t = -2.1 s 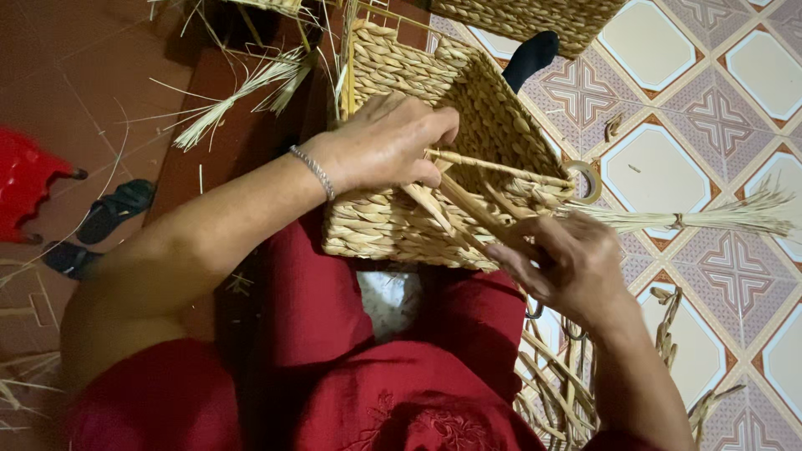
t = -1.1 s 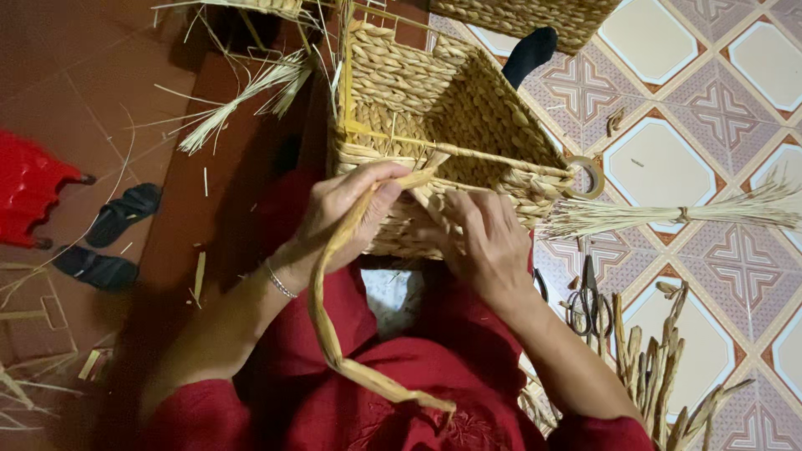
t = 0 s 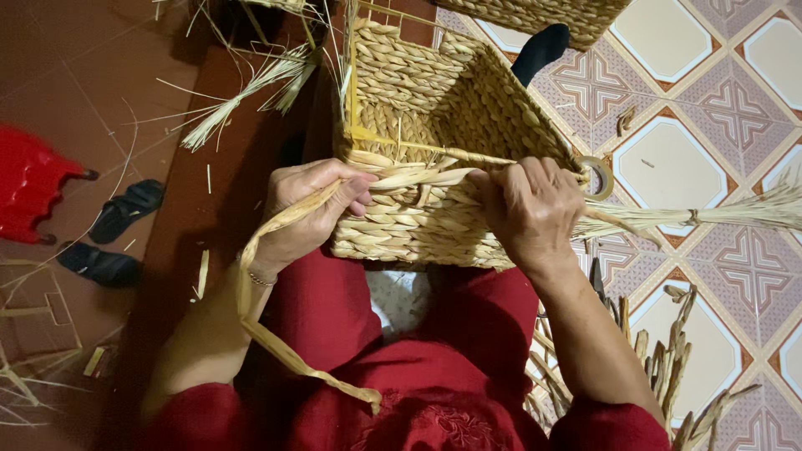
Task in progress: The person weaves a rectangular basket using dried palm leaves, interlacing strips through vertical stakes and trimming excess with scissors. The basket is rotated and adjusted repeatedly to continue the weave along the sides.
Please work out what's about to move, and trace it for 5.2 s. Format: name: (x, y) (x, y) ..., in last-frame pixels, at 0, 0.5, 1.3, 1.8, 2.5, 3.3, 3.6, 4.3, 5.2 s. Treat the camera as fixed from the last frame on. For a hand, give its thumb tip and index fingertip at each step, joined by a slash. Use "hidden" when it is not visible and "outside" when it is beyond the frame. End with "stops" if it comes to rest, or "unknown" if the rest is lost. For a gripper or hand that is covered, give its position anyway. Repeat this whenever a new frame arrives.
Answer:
long dried palm leaf strip: (247, 269) (242, 279) (236, 271) (236, 271) (236, 271) (236, 271) (236, 271) (236, 271) (238, 306)
short dried palm leaf strip: (564, 205) (594, 200) (595, 184) (533, 180) (388, 104) (342, 50) (344, 44) (351, 50) (331, 142)
left hand: (364, 183)/(369, 182) (351, 211)/(362, 197) (452, 171)/(472, 166) (439, 165)/(428, 149) (397, 32)/(386, 5) (367, 166)/(359, 154) (373, 169)/(362, 159) (393, 145)/(402, 136) (416, 170)/(431, 165)
right hand: (476, 170)/(506, 191) (467, 167)/(508, 178) (463, 154)/(503, 126) (453, 196)/(459, 167) (442, 189)/(430, 185) (437, 186)/(429, 177) (436, 185)/(427, 173) (436, 189)/(426, 178) (437, 188)/(425, 181)

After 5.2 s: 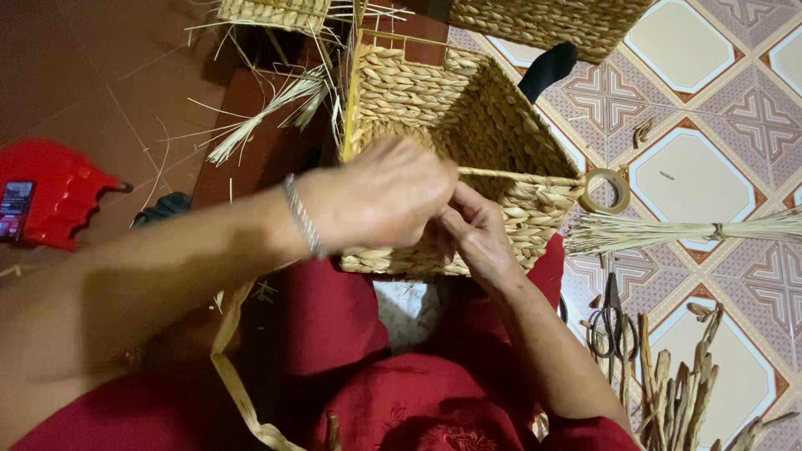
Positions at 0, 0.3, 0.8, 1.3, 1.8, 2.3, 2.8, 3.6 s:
long dried palm leaf strip: (232, 313) (232, 352) (251, 305) (251, 305) (261, 343) (281, 367) (274, 348) (274, 348)
short dried palm leaf strip: (329, 157) (323, 185) (332, 200) (367, 198) (289, 203) (289, 203) (362, 193) (371, 190)
left hand: (409, 184)/(425, 179) (353, 217)/(365, 192) (312, 211)/(302, 211) (375, 215)/(366, 160) (403, 185)/(404, 179) (380, 220)/(375, 221) (365, 194)/(358, 195) (375, 194)/(360, 192)
right hand: (433, 202)/(422, 195) (442, 197)/(449, 160) (440, 197)/(431, 183) stops

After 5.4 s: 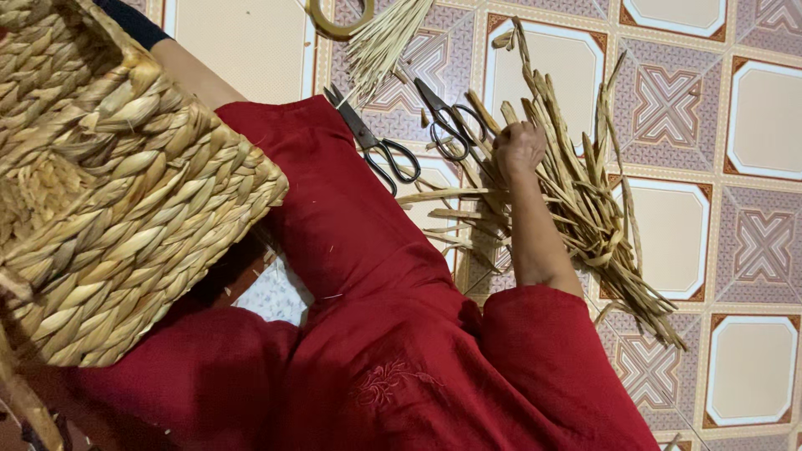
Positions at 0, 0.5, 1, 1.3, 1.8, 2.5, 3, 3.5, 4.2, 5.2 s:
rectangular woven basket: hidden (48, 179) outside outside outside outside outside outside outside outside
long dried palm leaf strip: (19, 395) (19, 395) (19, 395) (19, 395) (19, 395) outside outside outside outside outside
long bent palm leaf strip: (511, 119) (389, 112) (14, 306) outside outside outside outside outside outside outside
right hand: (501, 122)/(504, 124) (418, 130)/(417, 127) (125, 285)/(98, 277) (38, 235)/outside (33, 253)/outside outside outside outside outside outside

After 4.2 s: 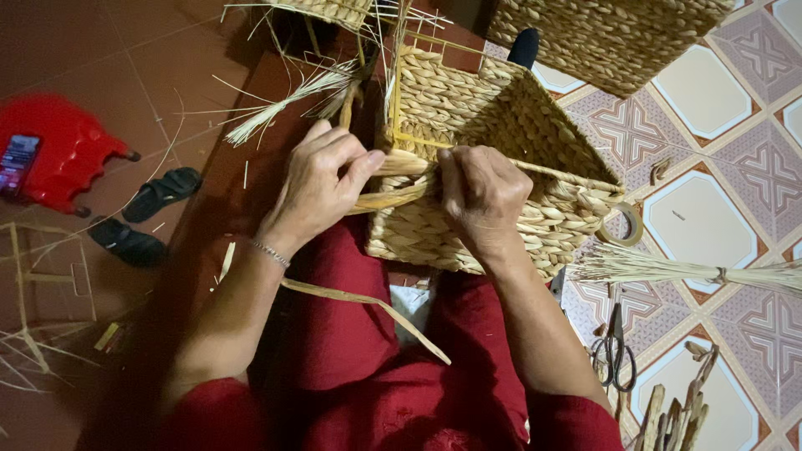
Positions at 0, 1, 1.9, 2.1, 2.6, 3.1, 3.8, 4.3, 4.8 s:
long dried palm leaf strip: (376, 200) (359, 186) (369, 163) (368, 162) (316, 188) (334, 187) (358, 213) stops
long bent palm leaf strip: (294, 284) (295, 255) (306, 87) (305, 75) (262, 155) (269, 147) (265, 192) (418, 242) (399, 227)
left hand: (383, 152)/(365, 160) (340, 175)/(351, 163) (391, 136)/(395, 141) (394, 142)/(400, 147) (399, 142)/(419, 136) (398, 145)/(412, 134) (413, 146)/(409, 147) (400, 149)/(407, 142) (393, 146)/(394, 141)
right hand: (445, 148)/(454, 160) (427, 184)/(418, 158) (428, 164)/(418, 134) (407, 174)/(412, 136) (388, 185)/(418, 141) (383, 180)/(420, 150) (403, 178)/(416, 142) (438, 176)/(443, 164) (420, 177)/(424, 158)

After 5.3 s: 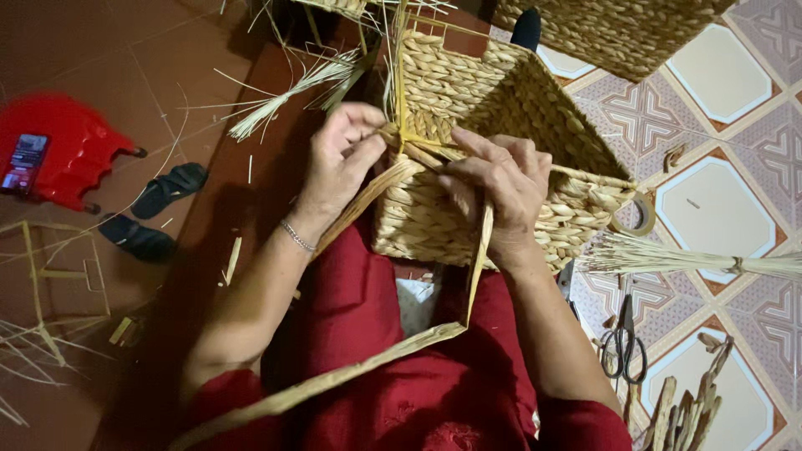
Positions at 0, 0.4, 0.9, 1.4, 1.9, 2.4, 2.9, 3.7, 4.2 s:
rectangular woven basket: (499, 153) (498, 153) (498, 146) (497, 149) (495, 151) (498, 152) (495, 154) (481, 203) (481, 203)
long bent palm leaf strip: (445, 331) (445, 334) (529, 283) (505, 231) (469, 208) (459, 164) (413, 145) (341, 152) (341, 152)
left hand: (380, 137)/(378, 123) (385, 137)/(384, 135) (368, 141)/(375, 106) (353, 127)/(345, 116) (374, 141)/(376, 131) (278, 129)/(261, 91) (209, 134)/(224, 131) (183, 178)/(192, 174) (199, 222)/(203, 225)
right hand: (439, 175)/(460, 165) (435, 175)/(458, 158) (447, 189)/(462, 172) (447, 197)/(472, 163) (442, 191)/(463, 165) (492, 174)/(513, 136) (521, 154)/(516, 136) (671, 254)/(673, 246) (594, 358)/(602, 354)

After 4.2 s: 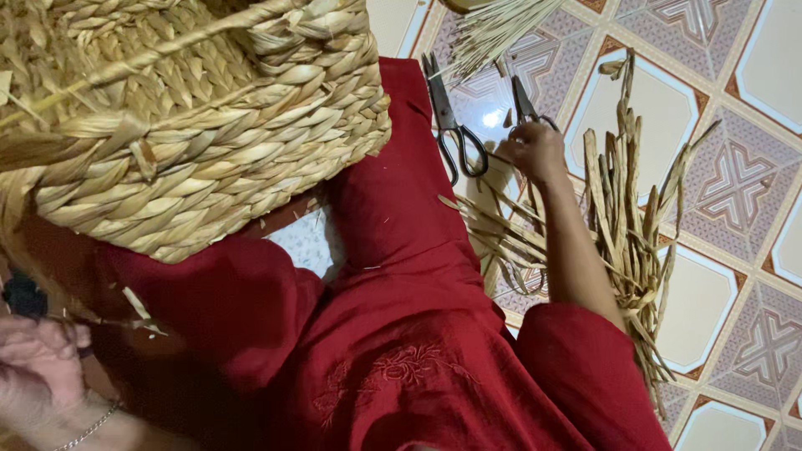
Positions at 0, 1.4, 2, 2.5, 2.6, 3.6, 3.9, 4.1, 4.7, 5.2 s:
rectangular woven basket: (182, 106) outside outside outside outside outside stops
long bent palm leaf strip: (31, 150) (31, 150) (31, 150) (31, 150) (31, 150) (31, 150) (31, 150) (31, 150) (33, 83) (51, 108)
black metal scissors: (526, 115) (246, 100) (201, 82) (177, 86) (170, 87) (128, 92) (164, 103) (202, 117) (486, 88) (368, 158)
left hand: outside/(2, 320) (166, 108)/(175, 114) (166, 113)/(187, 121) (167, 113)/(187, 121) (167, 111)/(186, 122) (167, 113)/(190, 127) (191, 131)/(207, 144) (229, 191)/(219, 197) outside outside
right hand: (507, 142)/(513, 133) (312, 107)/(351, 114) (283, 94)/(293, 108) (283, 116)/(262, 81) (281, 116)/(259, 84) (266, 124)/(250, 90) (286, 135)/(281, 106) (379, 149)/(342, 97) (493, 98)/(513, 71) (423, 24)/(420, 21)

